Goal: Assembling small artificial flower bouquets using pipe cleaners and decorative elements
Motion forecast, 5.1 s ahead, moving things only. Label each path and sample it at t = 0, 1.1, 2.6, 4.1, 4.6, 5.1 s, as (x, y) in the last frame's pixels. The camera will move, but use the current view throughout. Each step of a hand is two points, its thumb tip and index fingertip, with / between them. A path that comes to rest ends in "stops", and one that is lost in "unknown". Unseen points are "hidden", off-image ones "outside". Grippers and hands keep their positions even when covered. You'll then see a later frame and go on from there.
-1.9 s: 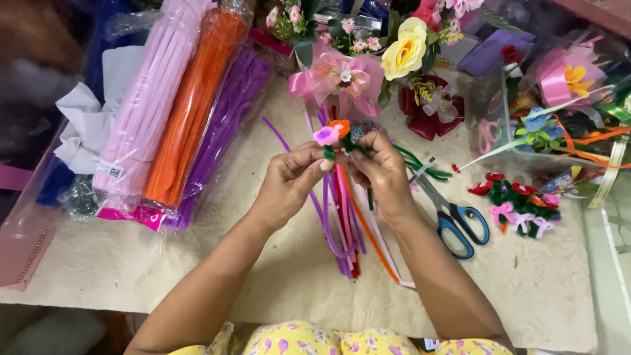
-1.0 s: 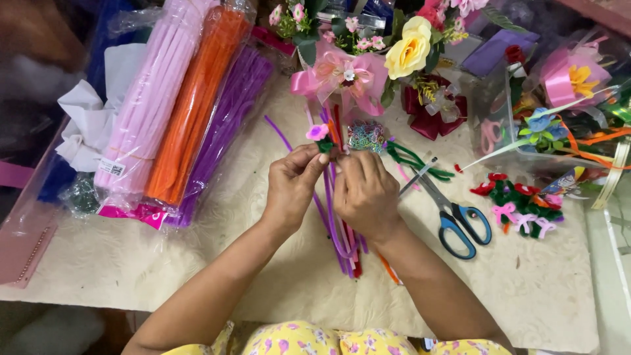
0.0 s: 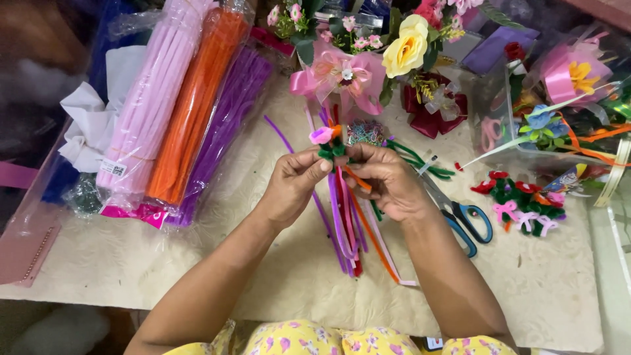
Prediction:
pink pipe cleaner flower: (322, 138) (325, 137) (329, 137) (342, 149) stops
orange pipe cleaner flower: (336, 132) (337, 130) (355, 116) (349, 130) (339, 130) (334, 128)
left hand: (334, 162)/(343, 161) (336, 160)/(346, 159) (332, 158)/(337, 151) (337, 165)/(347, 176) (338, 165)/(339, 181) (334, 165)/(334, 174)
right hand: (352, 168)/(344, 156) (349, 165)/(352, 161) (359, 150)/(362, 150) (351, 161)/(353, 161) (351, 166)/(352, 165) (349, 164)/(347, 168)

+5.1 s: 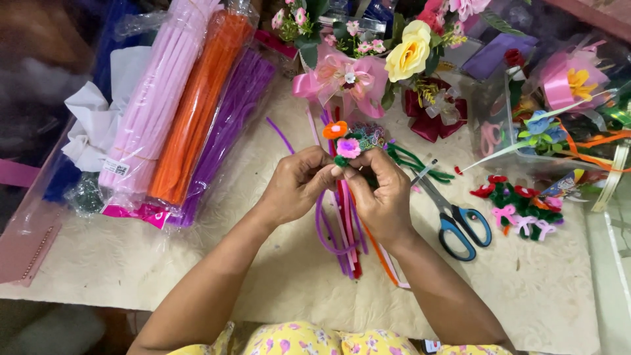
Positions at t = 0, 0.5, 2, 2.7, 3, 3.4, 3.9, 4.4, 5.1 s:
pink pipe cleaner flower: (347, 150) (340, 143) (334, 139) (335, 140) (335, 139) (351, 161) (374, 195) (355, 146) (362, 153)
orange pipe cleaner flower: (335, 131) (344, 125) (348, 129) (347, 132) (347, 132) (363, 166) (388, 219) (373, 160) (376, 168)
left hand: (335, 167)/(335, 176) (338, 161)/(347, 155) (321, 158)/(323, 159) (321, 161)/(321, 159) (320, 163)/(320, 162) (329, 183)/(326, 184) (352, 202)/(350, 215) (334, 170)/(336, 174) (341, 169)/(345, 164)
right hand: (350, 167)/(348, 171) (346, 165)/(343, 165) (338, 176)/(333, 165) (339, 180)/(330, 166) (343, 178)/(335, 171) (341, 192)/(340, 192) (355, 176)/(362, 188) (343, 175)/(338, 167) (350, 180)/(344, 178)

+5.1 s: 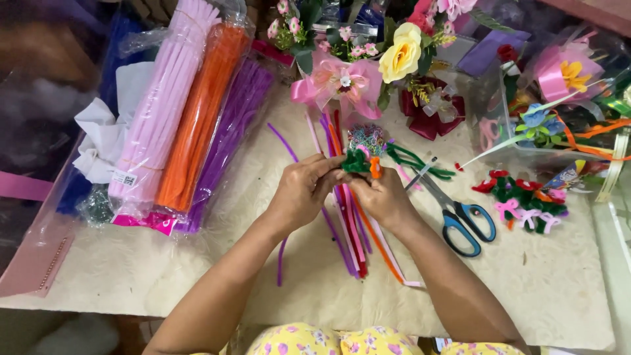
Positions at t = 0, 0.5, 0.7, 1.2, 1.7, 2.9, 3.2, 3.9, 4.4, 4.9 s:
pink pipe cleaner flower: (361, 154) (344, 153) (348, 156) (354, 150) (353, 151) (348, 168) (345, 168) (359, 179) stops
orange pipe cleaner flower: (375, 168) (350, 145) (359, 160) (367, 159) (372, 160) hidden hidden hidden hidden hidden
left hand: (340, 170)/(344, 165) (334, 165)/(343, 161) (342, 174)/(345, 165) (339, 168)/(340, 156) (344, 169)/(343, 157) (348, 184)/(346, 176) (343, 185)/(343, 178) (349, 189)/(349, 182) (347, 193)/(346, 185) (341, 190)/(343, 186)
right hand: (350, 181)/(344, 179) (345, 181)/(342, 188) (351, 183)/(353, 183) (370, 164)/(361, 138) (363, 169)/(361, 153) (349, 186)/(359, 179) (347, 185)/(356, 177) (353, 193)/(347, 170) (355, 187)/(352, 178) (351, 182)/(344, 168)

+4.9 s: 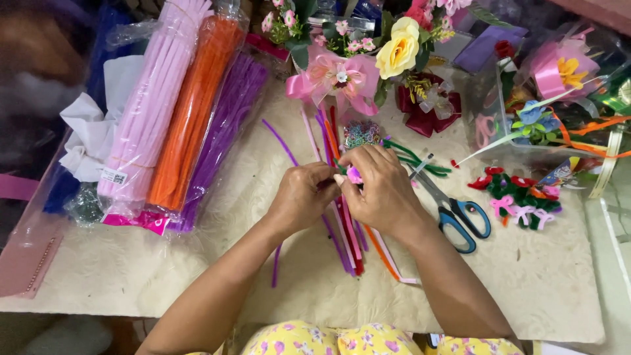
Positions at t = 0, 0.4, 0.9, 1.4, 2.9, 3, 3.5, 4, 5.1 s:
pink pipe cleaner flower: (354, 176) (337, 150) (333, 136) (345, 136) (342, 152) (340, 153) (329, 149) (326, 147) (323, 149)
orange pipe cleaner flower: hidden (366, 158) (355, 148) (358, 153) (366, 161) (365, 160) (356, 149) (354, 145) (350, 144)
left hand: (337, 188)/(339, 184) (343, 173)/(343, 168) (332, 163)/(337, 159) (334, 160)/(339, 153) (341, 173)/(341, 167) (342, 173)/(341, 166) (342, 167)/(347, 160) (345, 165)/(343, 159) (335, 169)/(330, 165)
right hand: (348, 180)/(341, 165) (370, 155)/(356, 154) (360, 168)/(355, 182) (357, 164)/(350, 170) (351, 178)/(360, 181) (350, 179)/(354, 181) (350, 172)/(347, 176) (346, 168)/(348, 176) (347, 168)/(343, 128)

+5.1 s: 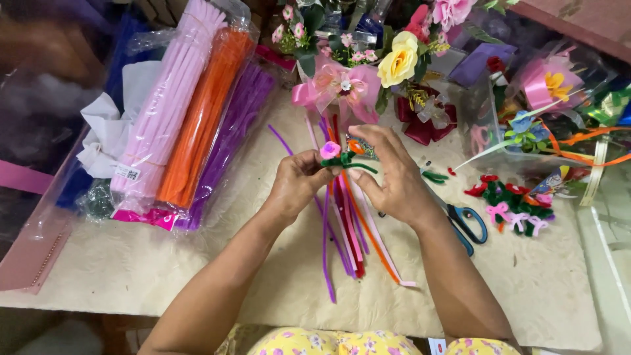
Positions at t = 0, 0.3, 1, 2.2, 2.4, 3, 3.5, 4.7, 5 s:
pink pipe cleaner flower: (330, 152) (338, 155) (363, 184) (322, 121) (337, 111) (357, 77) (363, 86) (378, 92) (377, 96)
orange pipe cleaner flower: (356, 148) (371, 165) (374, 165) (348, 110) (364, 98) (392, 60) (404, 68) (416, 73) (415, 75)
purple pipe cleaner flower: hidden hidden hidden (395, 155) (392, 153) (455, 80) (426, 90) (418, 94) (417, 98)
left hand: (342, 171)/(337, 168) (348, 172)/(344, 169) (349, 182)/(349, 178) (341, 136)/(338, 136) (354, 126)/(351, 126) (371, 104)/(371, 99) (388, 112)/(383, 109) (395, 122)/(392, 114) (400, 118)/(396, 112)
right hand: (354, 168)/(351, 130) (358, 167)/(358, 159) (371, 174)/(376, 180) (404, 165)/(404, 158) (395, 171)/(399, 162) (451, 113)/(449, 101) (414, 122)/(419, 121) (408, 123)/(404, 129) (403, 124)/(398, 128)

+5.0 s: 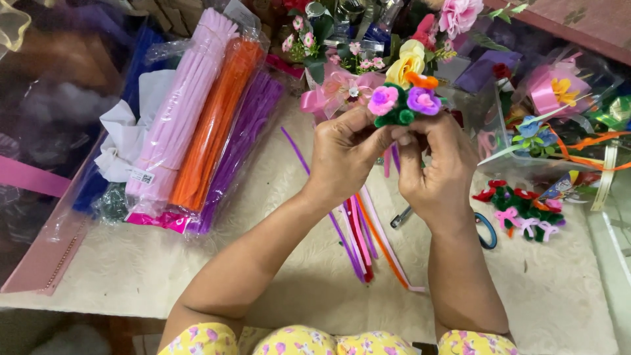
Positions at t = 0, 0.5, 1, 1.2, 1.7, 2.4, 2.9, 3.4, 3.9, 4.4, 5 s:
pink pipe cleaner flower: (384, 102) (393, 100) (391, 92) (387, 90) (388, 86) (421, 108) (454, 131) (444, 119) (428, 96) (427, 98) hidden
orange pipe cleaner flower: (421, 81) (435, 92) (430, 90) (427, 86) (424, 86) (448, 129) (472, 171) (445, 143) (430, 117) (431, 118) (424, 132)
purple pipe cleaner flower: (423, 103) (429, 112) (424, 108) (422, 105) (419, 105) (429, 132) (438, 156) (415, 126) (401, 97) (406, 99) (411, 106)
left hand: (407, 122)/(403, 116) (404, 129)/(405, 127) (393, 122)/(393, 124) (387, 125)/(387, 129) (379, 121)/(381, 126) (390, 143)/(386, 147) (420, 165)/(388, 173) (416, 157)/(413, 178) (397, 130)/(401, 142) (392, 128)/(398, 120) (391, 126)/(391, 118)
right hand: (410, 128)/(405, 132) (424, 121)/(422, 132) (420, 131)/(409, 141) (421, 128)/(410, 139) (407, 130)/(413, 146) (401, 148)/(413, 156) (447, 99)/(419, 99) (434, 84)/(428, 107) (446, 108)/(439, 114) (450, 118)/(438, 125) (444, 120)/(432, 126)

